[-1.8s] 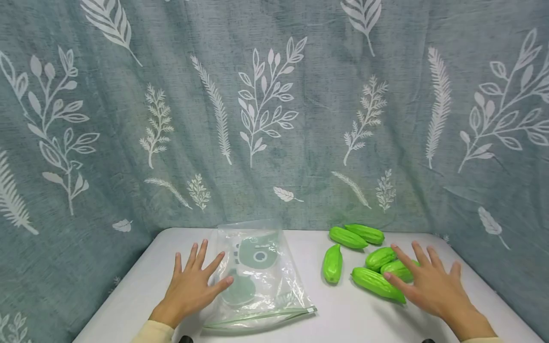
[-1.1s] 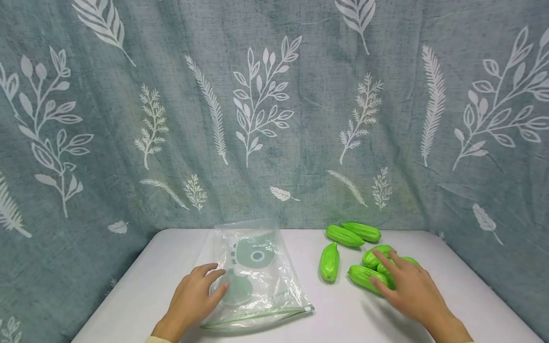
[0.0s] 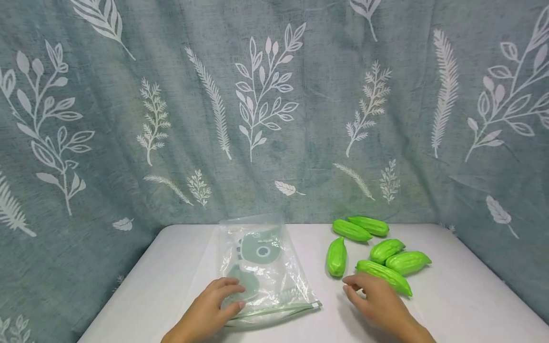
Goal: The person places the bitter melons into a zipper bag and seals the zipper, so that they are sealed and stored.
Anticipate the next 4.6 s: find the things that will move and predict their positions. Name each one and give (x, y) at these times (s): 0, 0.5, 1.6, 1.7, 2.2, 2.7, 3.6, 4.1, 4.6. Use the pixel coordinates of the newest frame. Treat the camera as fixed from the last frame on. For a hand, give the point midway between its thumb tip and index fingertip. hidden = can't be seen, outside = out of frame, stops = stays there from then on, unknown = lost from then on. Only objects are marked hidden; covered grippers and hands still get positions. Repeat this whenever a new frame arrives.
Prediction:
left hand: (252, 291) (256, 303) (258, 297) (258, 297) (257, 297) (254, 301) (255, 297) stops
right hand: (346, 281) (322, 296) (305, 314) (303, 317) (302, 315) (305, 313) (308, 303) (306, 310) (301, 311)

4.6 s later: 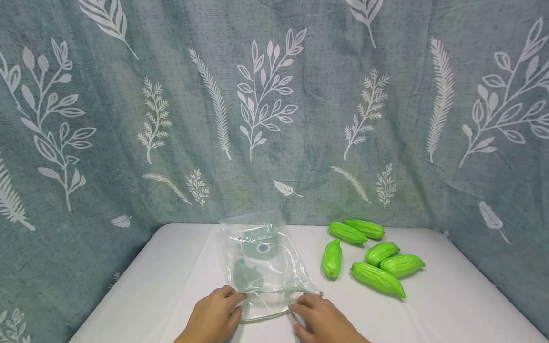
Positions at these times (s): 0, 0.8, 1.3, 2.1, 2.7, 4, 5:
right hand: (297, 311) (300, 312) (300, 315) (307, 307) (315, 299) (397, 264) (390, 274)

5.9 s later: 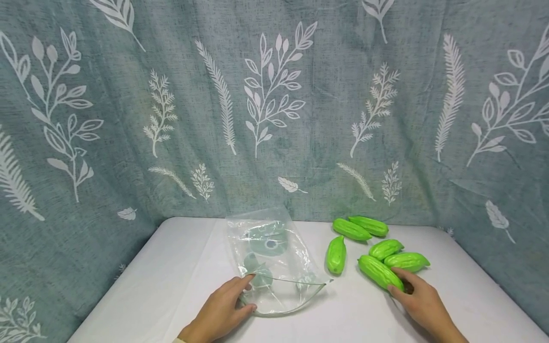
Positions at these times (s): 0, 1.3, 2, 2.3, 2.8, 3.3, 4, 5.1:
green bitter melon: (381, 273) (379, 275) (378, 272) (376, 272) (370, 270) (364, 273) (355, 277) (342, 279)
right hand: (390, 272) (384, 273) (384, 269) (382, 268) (373, 263) (371, 261) (361, 265) (354, 271)

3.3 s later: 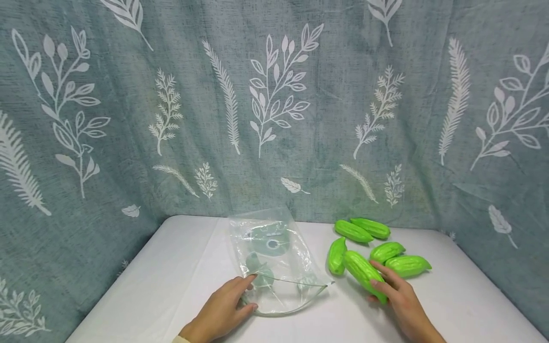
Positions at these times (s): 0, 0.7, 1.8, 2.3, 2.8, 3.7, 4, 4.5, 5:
green bitter melon: (365, 274) (357, 278) (344, 280) (341, 280) (334, 282) (323, 289) (316, 292) (303, 302) (301, 306)
right hand: (373, 263) (363, 267) (355, 273) (352, 272) (346, 274) (336, 283) (329, 288) (317, 298) (311, 300)

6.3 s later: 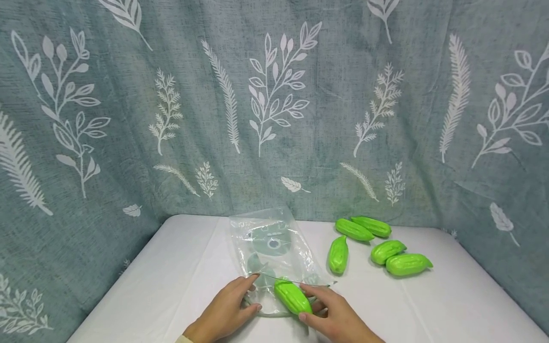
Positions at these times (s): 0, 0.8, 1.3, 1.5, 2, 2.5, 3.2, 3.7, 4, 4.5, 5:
green bitter melon: (293, 299) (292, 298) (285, 295) (282, 293) (279, 292) (278, 290) (279, 286) (277, 281) (276, 280) stops
right hand: (304, 295) (306, 304) (300, 304) (296, 305) (289, 303) (290, 304) (289, 316) (288, 313) (288, 312) (285, 309) (283, 312)

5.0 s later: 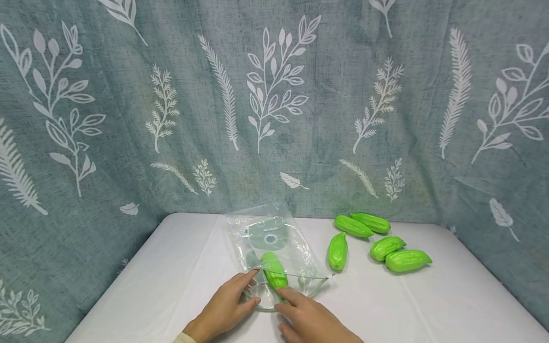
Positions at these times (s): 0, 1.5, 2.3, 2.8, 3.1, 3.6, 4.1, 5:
right hand: (283, 310) (299, 282) (339, 256) (352, 254) (351, 257) (352, 257) (348, 254) (342, 245)

